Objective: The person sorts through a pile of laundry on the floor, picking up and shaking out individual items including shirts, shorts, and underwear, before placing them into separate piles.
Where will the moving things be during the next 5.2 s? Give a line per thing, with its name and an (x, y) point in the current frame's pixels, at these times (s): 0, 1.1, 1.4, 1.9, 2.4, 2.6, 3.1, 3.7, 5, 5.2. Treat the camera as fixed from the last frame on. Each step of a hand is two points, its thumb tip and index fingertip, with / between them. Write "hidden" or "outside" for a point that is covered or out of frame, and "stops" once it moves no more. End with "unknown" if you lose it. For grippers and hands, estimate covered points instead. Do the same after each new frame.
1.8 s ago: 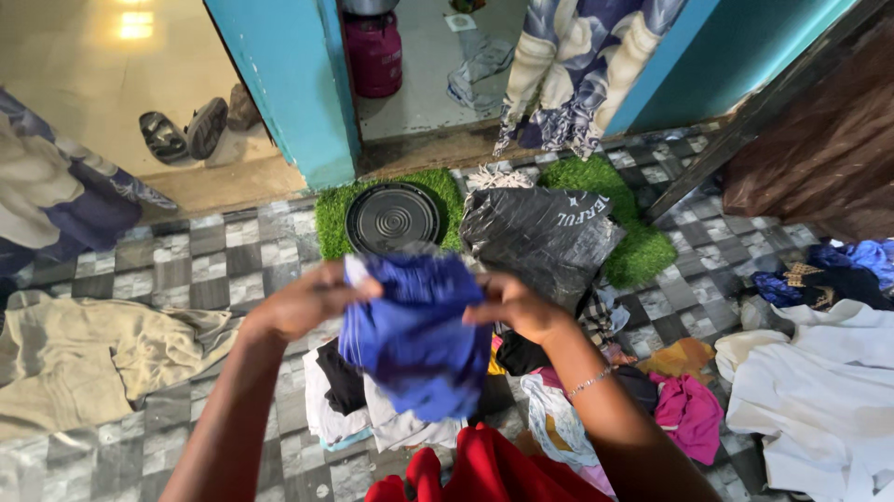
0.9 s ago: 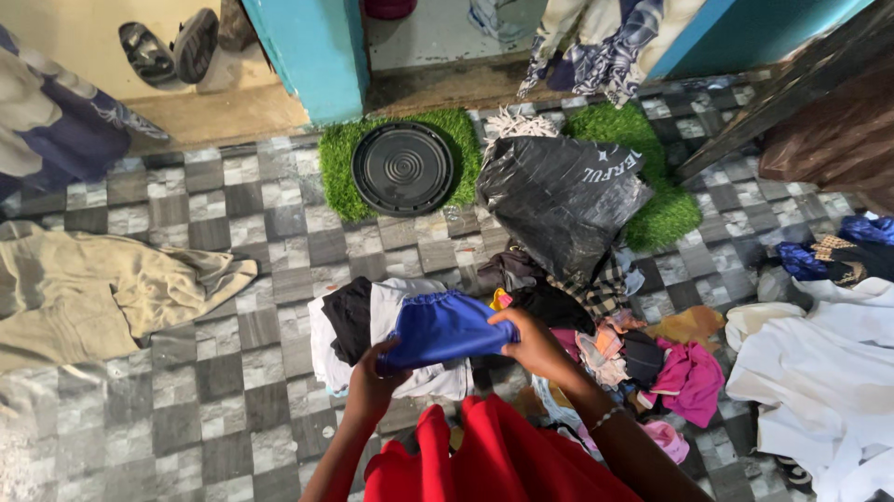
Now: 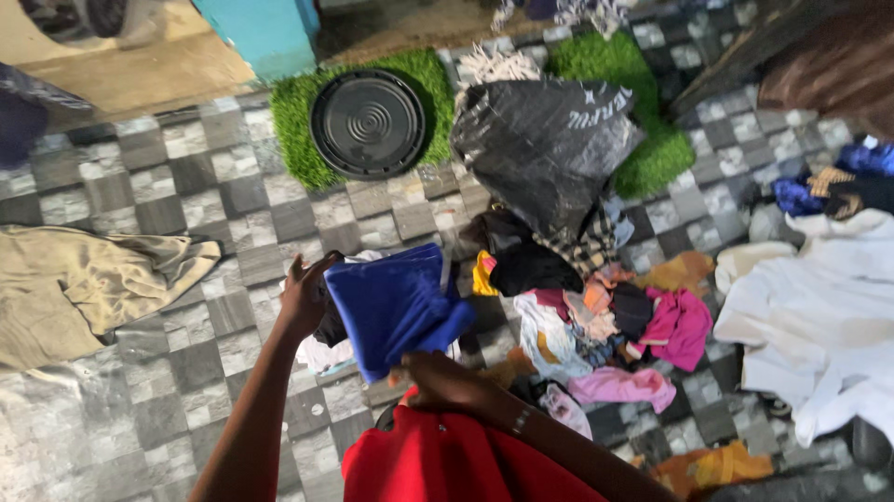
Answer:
light grey underwear: (548, 339) (547, 316) (528, 349) (528, 281) (507, 308) (492, 318) (451, 291) (439, 285) (393, 289) (393, 289)
left hand: (323, 299)/(332, 262) (446, 353)/(452, 332) (485, 349)/(462, 310) (426, 292)/(441, 296) (425, 260)/(480, 263) (429, 291)/(477, 323) (364, 304)/(362, 283) (379, 296)/(364, 296) (395, 373)/(396, 375) (402, 371)/(400, 365)
right hand: (405, 396)/(393, 375) (504, 352)/(498, 351) (575, 356)/(561, 342) (621, 287)/(619, 260) (610, 268)/(616, 242) (561, 271)/(557, 260) (539, 314)/(535, 300) (491, 280)/(495, 277) (498, 377)/(491, 366) (514, 374)/(514, 368)

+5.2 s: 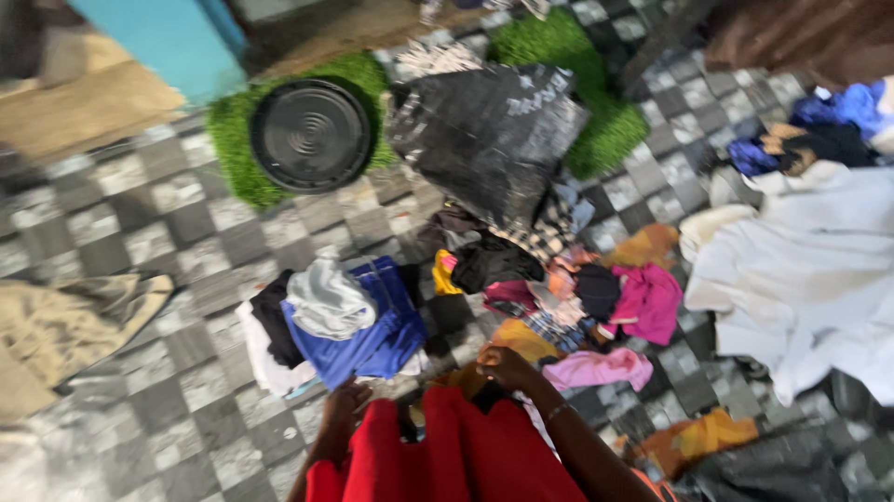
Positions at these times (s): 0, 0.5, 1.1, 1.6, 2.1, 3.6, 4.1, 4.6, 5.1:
black underwear: (494, 261) (494, 261) (504, 269) (509, 317) (461, 270) (318, 299) (325, 280) stops
left hand: (358, 380)/(358, 373) (393, 358)/(398, 347) (460, 352)/(452, 325) (443, 319)/(445, 328) (377, 271)/(371, 246) (279, 311)/(290, 307) (325, 358)/(290, 363) (368, 363)/(357, 354) (404, 350)/(409, 345)
right hand: (472, 369)/(473, 362) (516, 292)/(513, 285) (491, 321)/(488, 317) (560, 297)/(551, 280) (543, 284)/(545, 252) (457, 330)/(460, 312) (489, 340)/(490, 328) (526, 352)/(536, 342) (537, 319)/(533, 303)

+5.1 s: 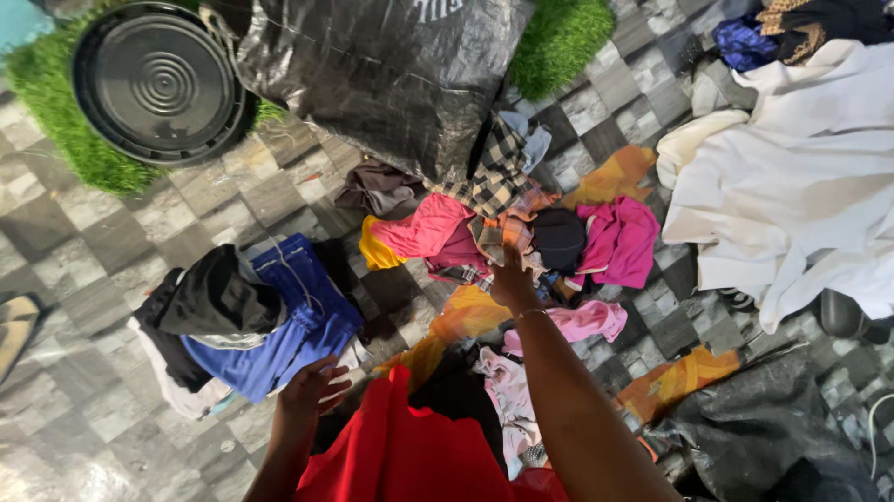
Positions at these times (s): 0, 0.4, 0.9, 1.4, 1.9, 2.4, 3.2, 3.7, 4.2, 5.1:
orange plaid shorts: (508, 230) (495, 231) (415, 373) (369, 337) (289, 373) (292, 352) (226, 307) stops
coral pink underwear: (422, 226) (422, 226) (422, 226) (422, 226) (422, 226) (422, 226) (422, 226) (422, 226) (389, 303) outside
left hand: (321, 370)/(331, 357) (342, 361)/(352, 349) (426, 363)/(419, 310) (330, 368)/(316, 345) (109, 350)/(176, 302) (235, 381)/(248, 388) (195, 384)/(170, 376) (280, 393)/(277, 376) (341, 412)/(338, 392) outside/(249, 484)
right hand: (496, 285)/(491, 266) (484, 268)/(491, 258) (442, 359)/(420, 331) (387, 379)/(357, 335) (376, 317)/(368, 287) (315, 348)/(317, 322) (380, 328)/(386, 292) (431, 268)/(421, 254) (413, 299)/(397, 271) outside

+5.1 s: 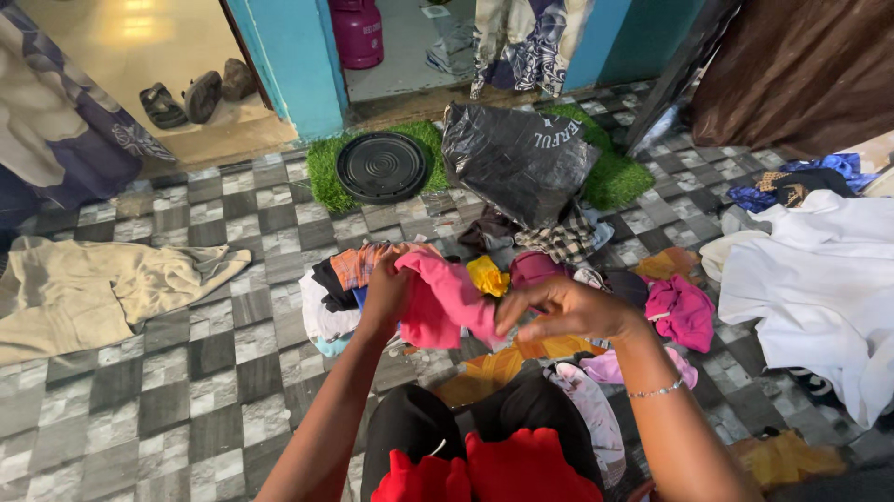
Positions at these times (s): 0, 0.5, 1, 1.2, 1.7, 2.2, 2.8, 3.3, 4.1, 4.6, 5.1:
coral pink underwear: (443, 298) (440, 282) (450, 328) (443, 301) (381, 255) stops
yellow underwear: (487, 275) (487, 275) (487, 275) (487, 275) (487, 275) (481, 262) (474, 259) (470, 294) (453, 313) (461, 326) (442, 337)
left hand: (411, 267)/(415, 258) (396, 263)/(421, 255) (367, 345)/(380, 331) (357, 374)/(364, 360) (357, 353)/(368, 342) (392, 332)/(400, 326) (437, 294)/(442, 291) (448, 290)/(456, 288) (411, 287)/(413, 294) (425, 308)/(435, 301) (412, 319)/(425, 305)
right hand: (526, 326)/(511, 322) (493, 279)/(489, 270) (459, 308)/(458, 299) (447, 288)/(447, 277) (467, 277)/(480, 262) (489, 272)/(488, 266) (505, 256)/(496, 251) (518, 271)/(514, 268) (499, 302)/(490, 296) (524, 301)/(503, 286) (479, 308)/(457, 307)

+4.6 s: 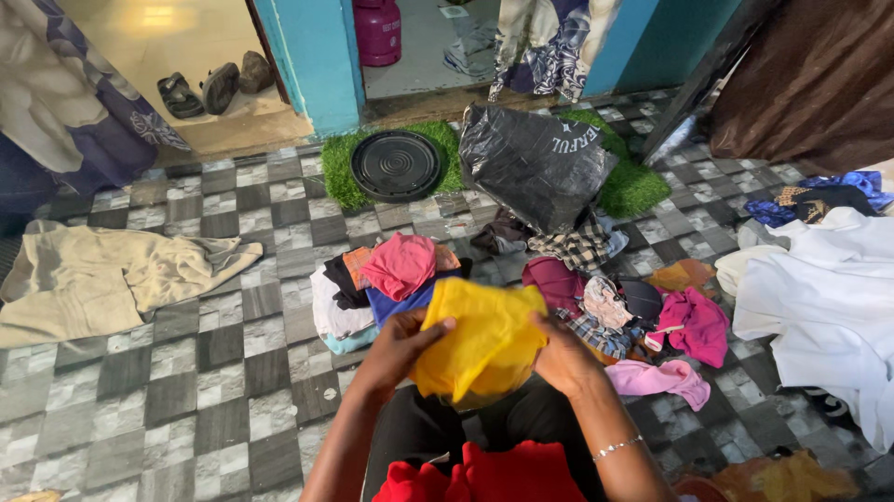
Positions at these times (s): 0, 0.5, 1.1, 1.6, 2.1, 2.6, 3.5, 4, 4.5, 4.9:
yellow underwear: (476, 339) (456, 349) (409, 250) (391, 270) stops
pale peach patterned underwear: (606, 301) (606, 301) (606, 301) (606, 301) (594, 304) (532, 327) (491, 333) (530, 358) (456, 349) (448, 373)
left hand: (442, 320)/(452, 312) (428, 331)/(441, 316) (368, 360)/(381, 354) (423, 314)/(435, 315) (493, 326)/(501, 332) (507, 317)/(521, 325) (479, 324)/(469, 303) (507, 365)/(485, 357) (434, 331)/(447, 339) (429, 340)/(451, 346)
right hand: (545, 316)/(523, 299) (497, 320)/(472, 319) (428, 221)/(420, 218) (534, 305)/(551, 296) (575, 334)/(580, 324) (555, 319)/(548, 309) (537, 331)/(538, 317) (582, 314)/(589, 300) (487, 400)/(483, 383) (478, 351)/(468, 341)

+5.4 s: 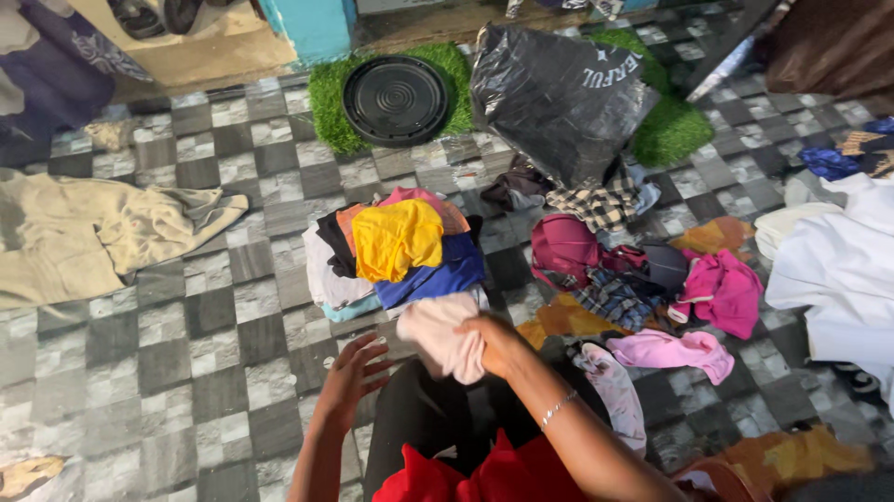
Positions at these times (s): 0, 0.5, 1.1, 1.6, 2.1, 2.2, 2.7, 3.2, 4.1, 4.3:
pale peach patterned underwear: (444, 333) (390, 242) stops
pale pink underwear with dark waistband: (612, 393) (612, 393) (591, 375) (540, 305) (470, 353) (471, 358) (447, 386) (440, 339) (462, 338) (490, 322)
left hand: (370, 347)/(380, 336) (359, 341)/(370, 336) (406, 336)/(417, 334) (499, 304)/(489, 279) (448, 319)/(443, 297) (429, 316)/(428, 289) (338, 298)/(320, 295) (451, 370)/(451, 357) (432, 351)/(438, 346) (425, 317)/(423, 314)
right hand: (455, 321)/(443, 314) (473, 259)/(499, 245) (580, 388)/(590, 390) (568, 345)/(574, 312) (516, 340)/(518, 312) (528, 337)/(523, 315) (570, 330)/(576, 333) (511, 350)/(510, 336) (530, 327)/(523, 310) (559, 302)/(559, 293)

